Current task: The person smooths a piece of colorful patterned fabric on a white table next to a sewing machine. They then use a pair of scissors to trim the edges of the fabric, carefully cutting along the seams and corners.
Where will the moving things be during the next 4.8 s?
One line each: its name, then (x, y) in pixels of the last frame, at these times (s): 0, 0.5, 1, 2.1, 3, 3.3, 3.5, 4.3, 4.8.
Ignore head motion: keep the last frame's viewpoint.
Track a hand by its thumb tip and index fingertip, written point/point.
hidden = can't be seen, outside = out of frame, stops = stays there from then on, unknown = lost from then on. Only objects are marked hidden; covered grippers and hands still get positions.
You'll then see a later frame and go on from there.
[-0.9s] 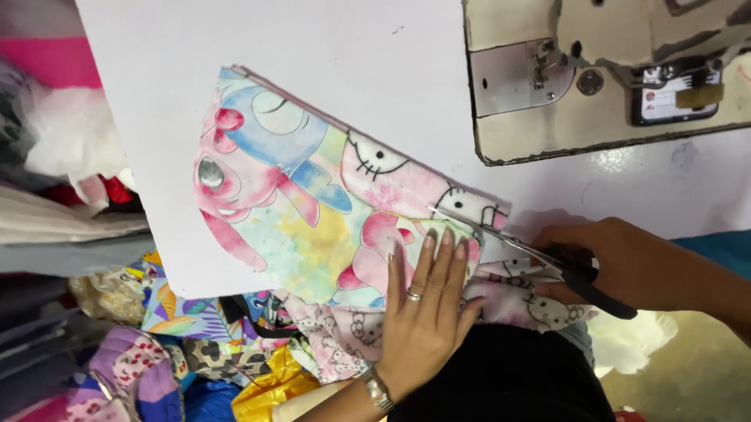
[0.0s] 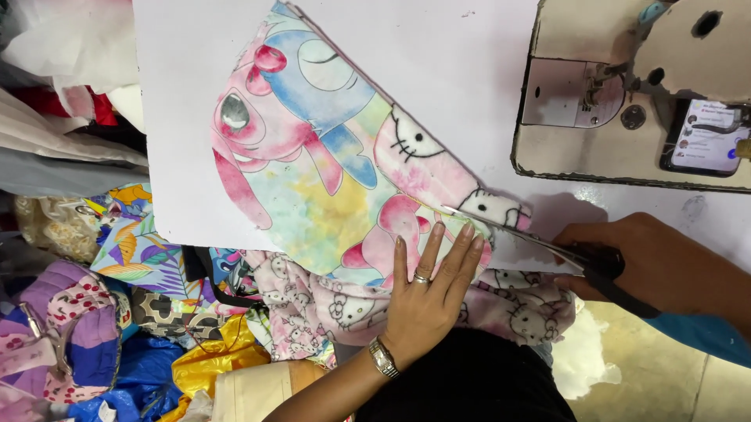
black-handled scissors: (557, 251) (560, 247) (549, 249) (562, 237) (553, 243) (549, 249) (544, 251) (531, 264) (526, 267)
left hand: (461, 271)/(481, 240) (457, 277)/(480, 243) (457, 278)/(480, 244) (454, 282)/(480, 249) (451, 288)/(478, 256) (453, 289)/(478, 257) (453, 291)/(478, 259) (458, 293)/(477, 263) (433, 288)/(413, 227)
right hand: (562, 288)/(551, 253) (553, 287)/(541, 247) (538, 289)/(526, 248) (560, 276)/(541, 242) (551, 274)/(541, 255) (548, 285)/(534, 261) (535, 293)/(523, 258) (527, 297)/(519, 273) (522, 302)/(513, 276)

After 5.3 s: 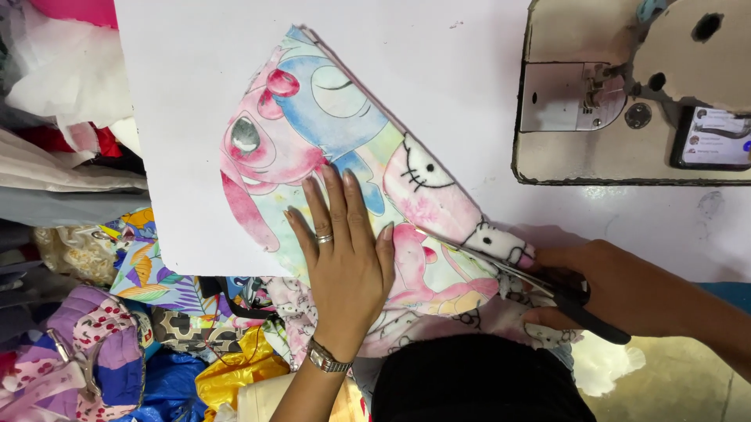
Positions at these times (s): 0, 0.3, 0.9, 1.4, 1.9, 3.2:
black-handled scissors: (530, 279) (529, 281) (524, 285) (517, 288) (515, 288) (613, 325)
left hand: (389, 225)/(349, 176) (390, 225)/(349, 175) (391, 224)/(350, 175) (390, 224)/(351, 175) (391, 223)/(350, 174) (360, 206)/(296, 163)
right hand: (526, 316)/(515, 283) (530, 310)/(513, 292) (512, 325)/(509, 293) (507, 324)/(506, 296) (503, 327)/(501, 291) (611, 372)/(604, 333)

